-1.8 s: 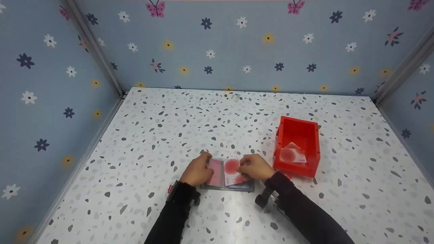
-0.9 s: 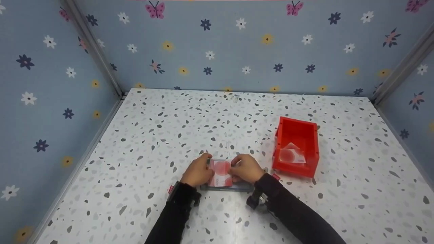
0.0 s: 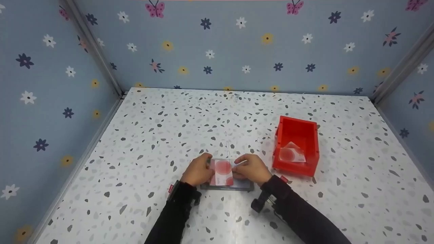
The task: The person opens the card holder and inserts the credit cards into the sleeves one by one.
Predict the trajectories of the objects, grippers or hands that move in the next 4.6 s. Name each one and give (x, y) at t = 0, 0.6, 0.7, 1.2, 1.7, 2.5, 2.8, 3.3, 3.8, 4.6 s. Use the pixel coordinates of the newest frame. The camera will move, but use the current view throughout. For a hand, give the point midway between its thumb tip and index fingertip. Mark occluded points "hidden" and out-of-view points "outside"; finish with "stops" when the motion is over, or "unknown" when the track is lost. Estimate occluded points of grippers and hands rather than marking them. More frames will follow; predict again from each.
left hand: (207, 160) (208, 160) (208, 161) (213, 166) (221, 171) stops
right hand: (229, 163) (223, 166) (223, 166) (225, 164) (249, 141) (281, 136) (280, 144) (282, 150) (282, 149) (286, 142)

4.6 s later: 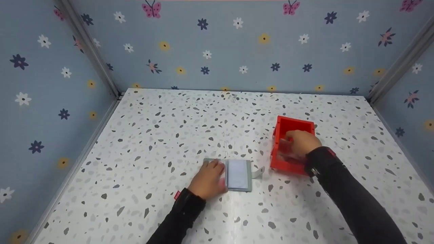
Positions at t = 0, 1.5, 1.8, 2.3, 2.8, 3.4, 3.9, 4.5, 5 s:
red and white credit card: (289, 153) (236, 160) (239, 165) (241, 169) (240, 169) (240, 168) (238, 167) (226, 165) (221, 165)
left hand: (220, 171) (220, 171) (220, 172) (220, 171) (224, 169) (229, 158) (227, 157) (215, 154) (210, 151)
right hand: (284, 142) (235, 150) (237, 156) (240, 161) (241, 161) (241, 161) (239, 162) (237, 156) (233, 158)

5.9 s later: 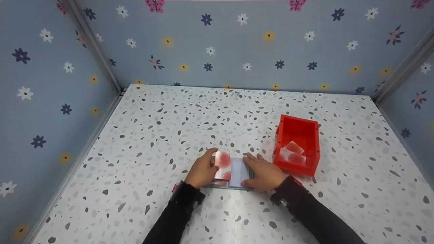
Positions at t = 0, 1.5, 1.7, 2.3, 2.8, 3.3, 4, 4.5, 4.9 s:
red and white credit card: (222, 165) (231, 171) (233, 171) (237, 172) stops
left hand: (213, 154) (220, 163) (222, 166) (225, 168) (224, 163) (221, 169) stops

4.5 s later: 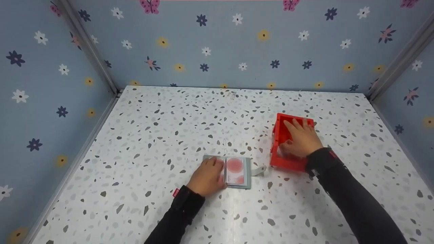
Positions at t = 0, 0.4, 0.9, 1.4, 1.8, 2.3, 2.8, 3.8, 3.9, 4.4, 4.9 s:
red and white credit card: hidden hidden hidden hidden (284, 150) (291, 146) (274, 134) (246, 165) stops
left hand: (218, 168) (218, 168) (218, 168) (218, 169) (218, 169) (218, 169) (219, 169) (218, 168) (218, 168) (222, 170) (235, 169)
right hand: (279, 130) (276, 149) (278, 149) (277, 145) (281, 146) (284, 136) (273, 126) (245, 157) stops

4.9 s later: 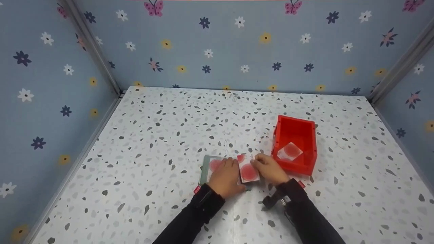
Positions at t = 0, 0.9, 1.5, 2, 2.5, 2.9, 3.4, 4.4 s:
red and white credit card: (234, 170) (232, 168) (218, 170) (217, 171) (216, 171) (215, 171) (214, 171) hidden
red and white credit card: (248, 167) (250, 167) (248, 167) (246, 167) (240, 167) (235, 171) (228, 171) (218, 170)
left hand: (236, 170) (228, 164) (209, 159) stops
right hand: (246, 160) (247, 160) (246, 160) (246, 161) (241, 159) (234, 163) (229, 165) (222, 162)

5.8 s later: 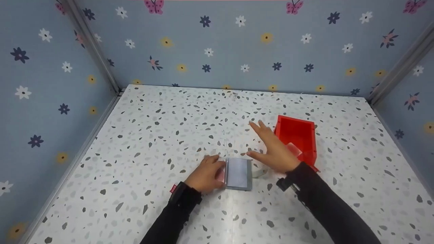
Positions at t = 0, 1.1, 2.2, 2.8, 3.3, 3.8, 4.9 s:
red and white credit card: (293, 150) hidden hidden hidden (284, 151) (290, 150) (260, 132)
right hand: (244, 135) (275, 135) (280, 148) (281, 148) (281, 147) (285, 143) (261, 128)

